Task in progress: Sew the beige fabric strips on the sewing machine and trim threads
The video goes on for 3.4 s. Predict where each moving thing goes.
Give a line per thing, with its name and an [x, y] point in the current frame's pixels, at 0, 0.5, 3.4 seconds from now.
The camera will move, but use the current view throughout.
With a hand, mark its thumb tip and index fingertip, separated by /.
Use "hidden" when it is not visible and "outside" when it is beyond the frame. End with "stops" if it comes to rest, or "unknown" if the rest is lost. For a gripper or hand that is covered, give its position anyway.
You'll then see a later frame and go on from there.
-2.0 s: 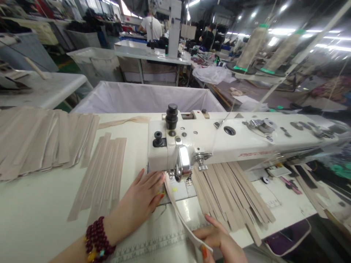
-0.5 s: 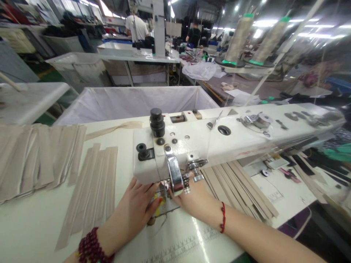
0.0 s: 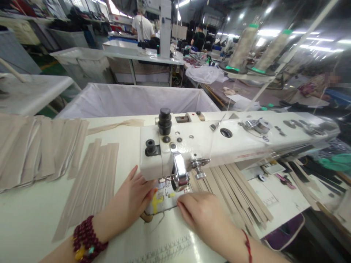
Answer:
beige fabric strip: [159, 185] [151, 179] [124, 177]
left hand: [153, 186]/[159, 185] [145, 191]/[159, 181] [157, 198]/[164, 183]
right hand: [181, 200]/[182, 207] [219, 221]/[221, 209] [200, 238]/[202, 247]

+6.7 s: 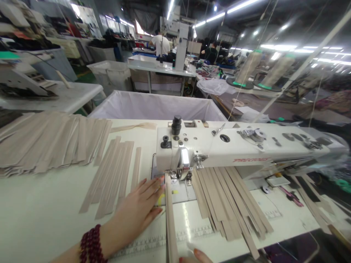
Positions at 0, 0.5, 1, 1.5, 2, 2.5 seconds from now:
beige fabric strip: [171, 219] [175, 222] [178, 213] [177, 195] [173, 188] [171, 185]
left hand: [158, 204]/[165, 187] [163, 204]/[168, 186] [163, 197]/[168, 181] [164, 191]/[169, 177] [164, 191]/[166, 182] [163, 190]/[167, 182]

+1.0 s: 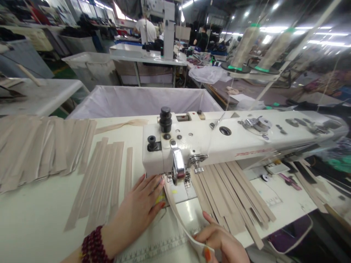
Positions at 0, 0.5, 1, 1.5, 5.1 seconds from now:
beige fabric strip: [178, 218] [176, 197] [171, 189] [169, 186] [140, 160]
left hand: [162, 200]/[165, 182] [161, 193]/[166, 178] [162, 193]/[164, 183] [161, 192]/[164, 182] [162, 202]/[165, 184]
right hand: [202, 247]/[204, 254] [196, 209]/[196, 217] [186, 192]/[188, 198] [174, 184]/[175, 188] [198, 243]/[197, 257]

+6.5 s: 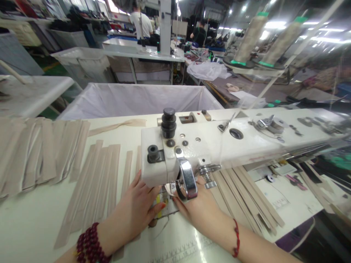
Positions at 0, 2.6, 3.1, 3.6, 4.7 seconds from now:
beige fabric strip: [171, 191] [181, 232] [184, 221] [177, 203] [169, 199]

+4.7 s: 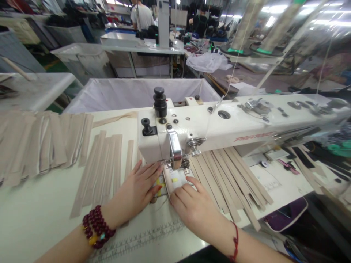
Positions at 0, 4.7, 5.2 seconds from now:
beige fabric strip: [167, 180] [137, 170] [140, 176]
pink and black thread snips: [288, 167] [236, 223] [179, 209]
left hand: [158, 184]/[164, 169] [148, 172]/[149, 181] [149, 181]/[151, 187]
right hand: [177, 198]/[174, 202] [221, 223]/[214, 219] [170, 193]/[170, 203]

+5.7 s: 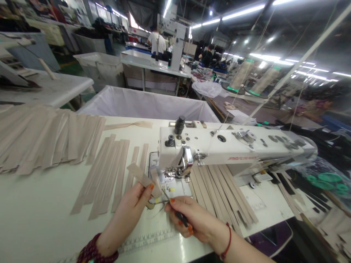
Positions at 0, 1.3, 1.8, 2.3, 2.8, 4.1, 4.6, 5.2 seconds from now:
beige fabric strip: [145, 181] [125, 200] [132, 232] [118, 248] outside outside outside outside
pink and black thread snips: [177, 210] [166, 191] [169, 192] [173, 225] [193, 254] outside outside outside
left hand: [152, 186]/[152, 194] [139, 201]/[144, 202] [139, 233]/[147, 226] unknown
right hand: [169, 199]/[167, 211] [165, 193]/[165, 195] [167, 196]/[168, 195] [174, 220]/[182, 238] [180, 259]/[178, 230] outside outside outside

